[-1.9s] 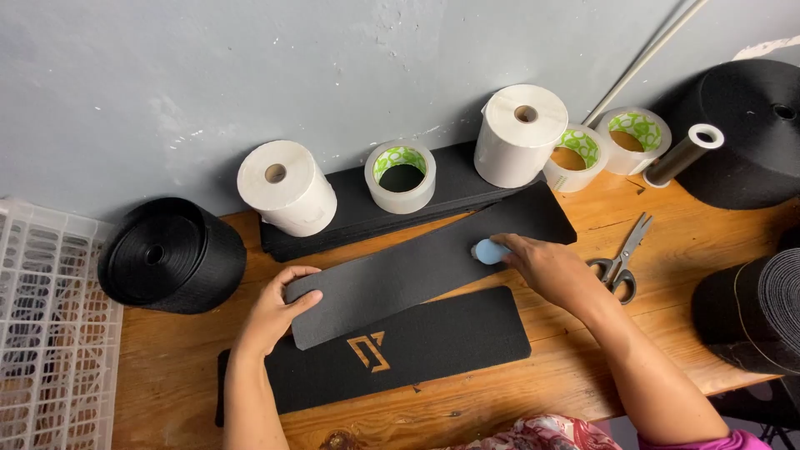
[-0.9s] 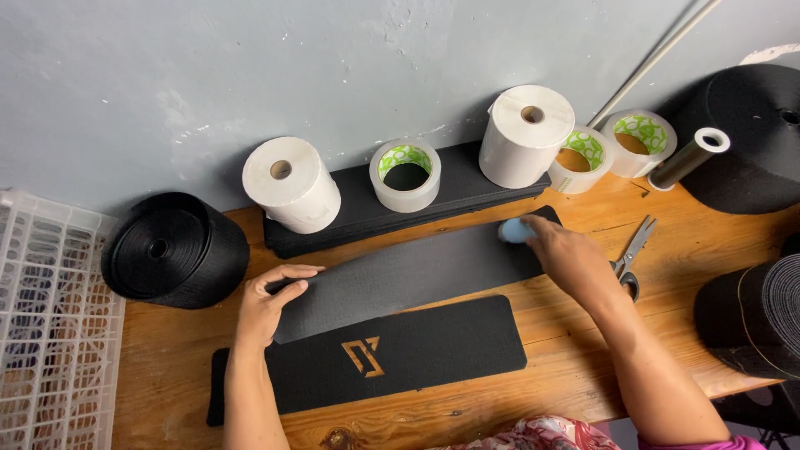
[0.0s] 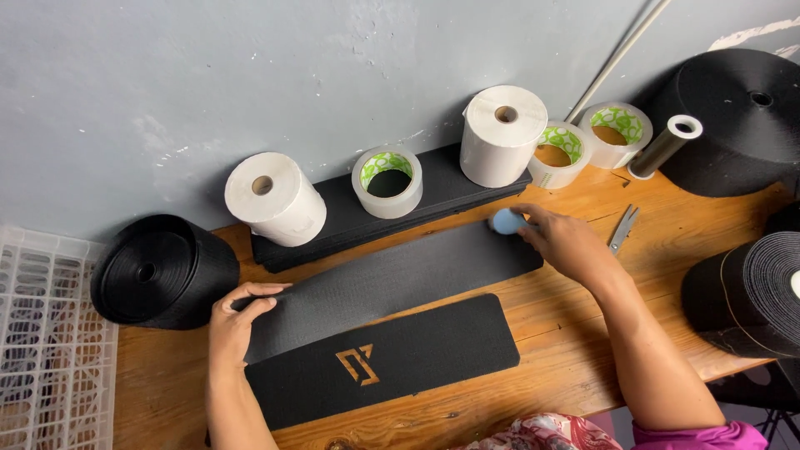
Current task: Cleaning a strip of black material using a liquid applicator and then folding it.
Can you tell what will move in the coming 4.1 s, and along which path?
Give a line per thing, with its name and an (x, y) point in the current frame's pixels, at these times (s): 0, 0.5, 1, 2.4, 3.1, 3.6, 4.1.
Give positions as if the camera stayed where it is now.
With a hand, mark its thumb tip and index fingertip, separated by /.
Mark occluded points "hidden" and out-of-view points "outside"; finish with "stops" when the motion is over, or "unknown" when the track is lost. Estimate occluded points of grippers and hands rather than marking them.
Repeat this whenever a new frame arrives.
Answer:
plain black strip: (394, 279) (384, 279) (385, 276) (394, 283) (396, 286) (403, 285) (411, 284)
light blue applicator brush: (509, 221) (514, 251) (538, 225) (504, 223) (508, 208) (488, 208) (453, 252)
left hand: (282, 301)/(284, 292) (265, 304)/(269, 296) (268, 304)/(274, 295) (280, 302)/(286, 293) (293, 302)/(295, 289) (293, 299)/(303, 290) (302, 300)/(307, 283)
right hand: (526, 231)/(518, 212) (531, 252)/(515, 241) (557, 227)/(542, 217) (518, 230)/(509, 212) (522, 222)/(513, 202) (507, 223)/(497, 196) (466, 259)/(455, 241)

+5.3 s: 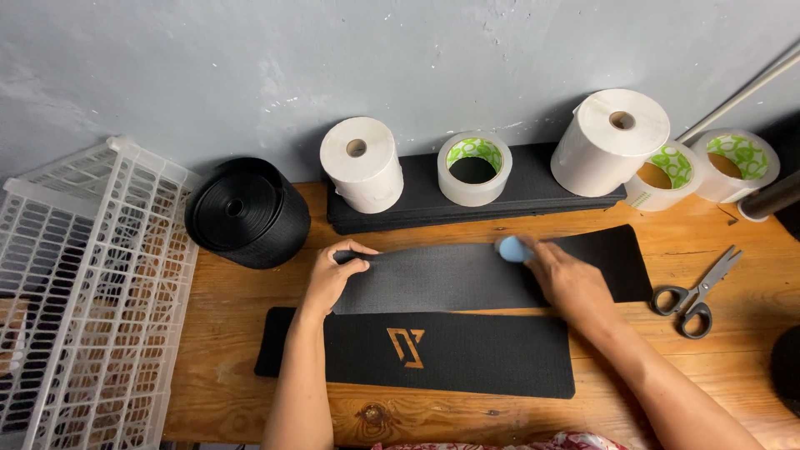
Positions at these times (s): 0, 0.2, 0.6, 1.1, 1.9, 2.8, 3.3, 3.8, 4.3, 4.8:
plain black strip: (481, 275) (483, 278) (466, 264) (456, 261) (456, 260) (447, 260) (444, 257) (439, 262) (436, 259) (444, 259)
light blue applicator brush: (515, 250) (532, 242) (522, 253) (587, 230) (597, 232) (617, 239) (632, 225) (580, 252) (574, 256) (606, 253)
left hand: (371, 269)/(378, 254) (371, 267)/(378, 252) (361, 260)/(366, 246) (350, 258)/(358, 251) (344, 259)/(351, 253) (336, 258)/(342, 251) stops
right hand: (527, 263)/(522, 241) (541, 258)/(539, 232) (532, 264)/(524, 238) (599, 243)/(600, 217) (613, 244)/(606, 219) (640, 254)/(623, 227) (651, 240)/(637, 211) (598, 266)/(582, 237) (594, 267)/(575, 242) (627, 259)/(609, 245)

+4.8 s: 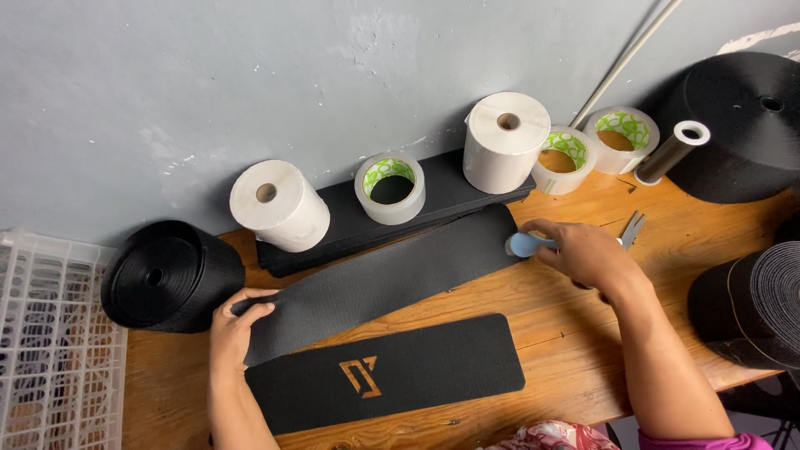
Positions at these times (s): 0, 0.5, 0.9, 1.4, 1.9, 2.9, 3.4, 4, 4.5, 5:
plain black strip: (381, 281) (385, 281) (390, 284) (390, 287) (396, 285) (403, 284) (404, 283) (408, 284) (421, 290) (408, 280)
light blue applicator brush: (525, 245) (512, 251) (505, 254) (492, 255) (504, 244) (490, 246) (507, 235) (501, 236) (484, 234) (495, 229)
left hand: (271, 306)/(277, 296) (275, 306)/(282, 295) (286, 306)/(286, 293) (288, 304)/(289, 291) (292, 305)/(293, 290) (295, 304)/(299, 290) (296, 305)/(299, 290) (300, 304)/(302, 289) (313, 304)/(316, 290) (300, 303)/(303, 288)
right hand: (542, 247)/(527, 236) (531, 255)/(510, 239) (520, 260)/(503, 241) (509, 260)/(489, 240) (518, 252)/(504, 231) (508, 255)/(491, 232) (523, 244)/(510, 221) (515, 246)/(503, 225) (497, 244)/(487, 223) (509, 241)/(498, 219)

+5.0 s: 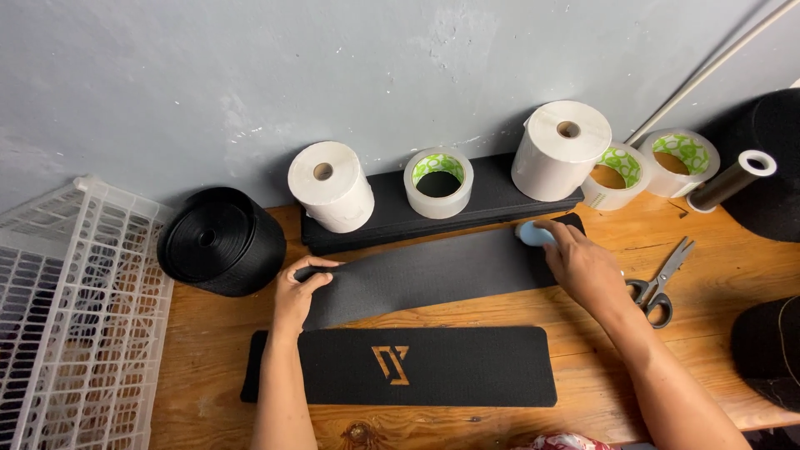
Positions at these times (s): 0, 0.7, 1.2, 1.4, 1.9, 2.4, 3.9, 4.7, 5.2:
plain black strip: (444, 271) (437, 273) (435, 242) (443, 250) (448, 281) (442, 274) (447, 290) stops
light blue applicator brush: (536, 234) (567, 240) (605, 214) (640, 208) (563, 252) (548, 242) (483, 271) (530, 229) (504, 241)
left hand: (338, 278)/(342, 265) (322, 281)/(325, 268) (303, 274)/(299, 258) (305, 292)/(306, 284) (325, 278)/(338, 274) (397, 306)/(406, 282) (400, 317)/(410, 295) stops
right hand: (549, 247)/(539, 224) (562, 260)/(578, 233) (595, 219)/(584, 210) (618, 210)/(594, 229) (571, 265)/(573, 258) (566, 257)/(568, 241) (498, 278)/(490, 266) (548, 248)/(538, 228) (522, 255)/(511, 245)

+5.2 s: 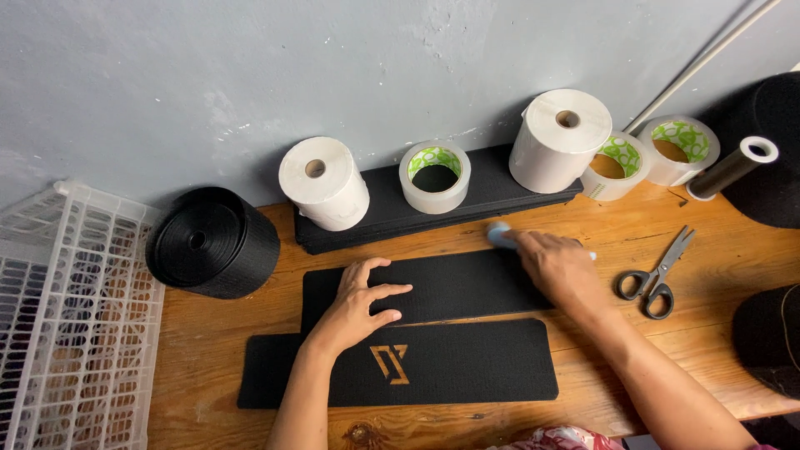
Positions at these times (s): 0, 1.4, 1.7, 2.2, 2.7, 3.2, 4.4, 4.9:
light blue applicator brush: (504, 235) (517, 229) (519, 226) (519, 226) (521, 234) (528, 243) (539, 220) (512, 227)
right hand: (522, 249)/(510, 239) (534, 244)/(523, 224) (536, 242)/(524, 224) (535, 241)/(526, 227) (539, 245)/(526, 226) (540, 250)/(535, 229) (546, 230)/(548, 211) (522, 238)/(519, 222)

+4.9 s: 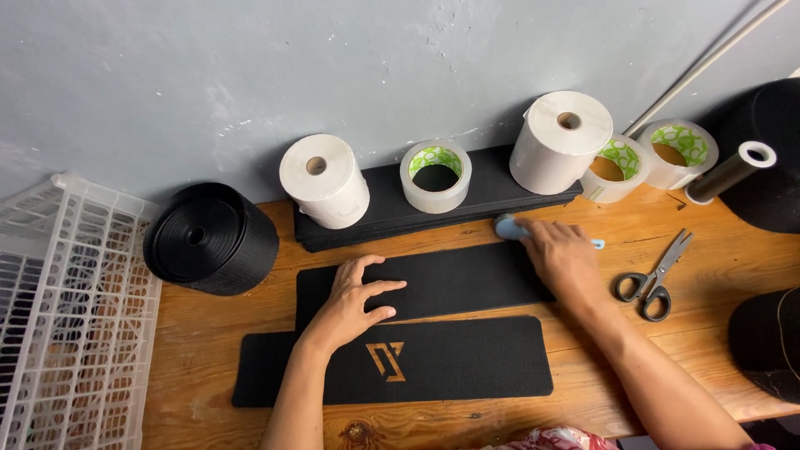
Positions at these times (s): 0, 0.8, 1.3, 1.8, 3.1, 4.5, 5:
plain black strip: (439, 281) (441, 282) (443, 281) (455, 282) (466, 279) stops
light blue applicator brush: (512, 229) (490, 239) (503, 228) (491, 234) (432, 262) (408, 261) (403, 244)
left hand: (393, 313)/(402, 289) (397, 313)/(406, 289) (397, 312)/(406, 289) (408, 311)/(415, 286) (408, 308)/(412, 274) (381, 296)/(369, 248) (386, 302)/(354, 231)
right hand: (522, 240)/(520, 224) (502, 250)/(505, 243) (517, 243)/(514, 226) (504, 249)/(506, 237) (446, 268)/(444, 255) (421, 268)/(420, 259) (421, 252)/(415, 242)

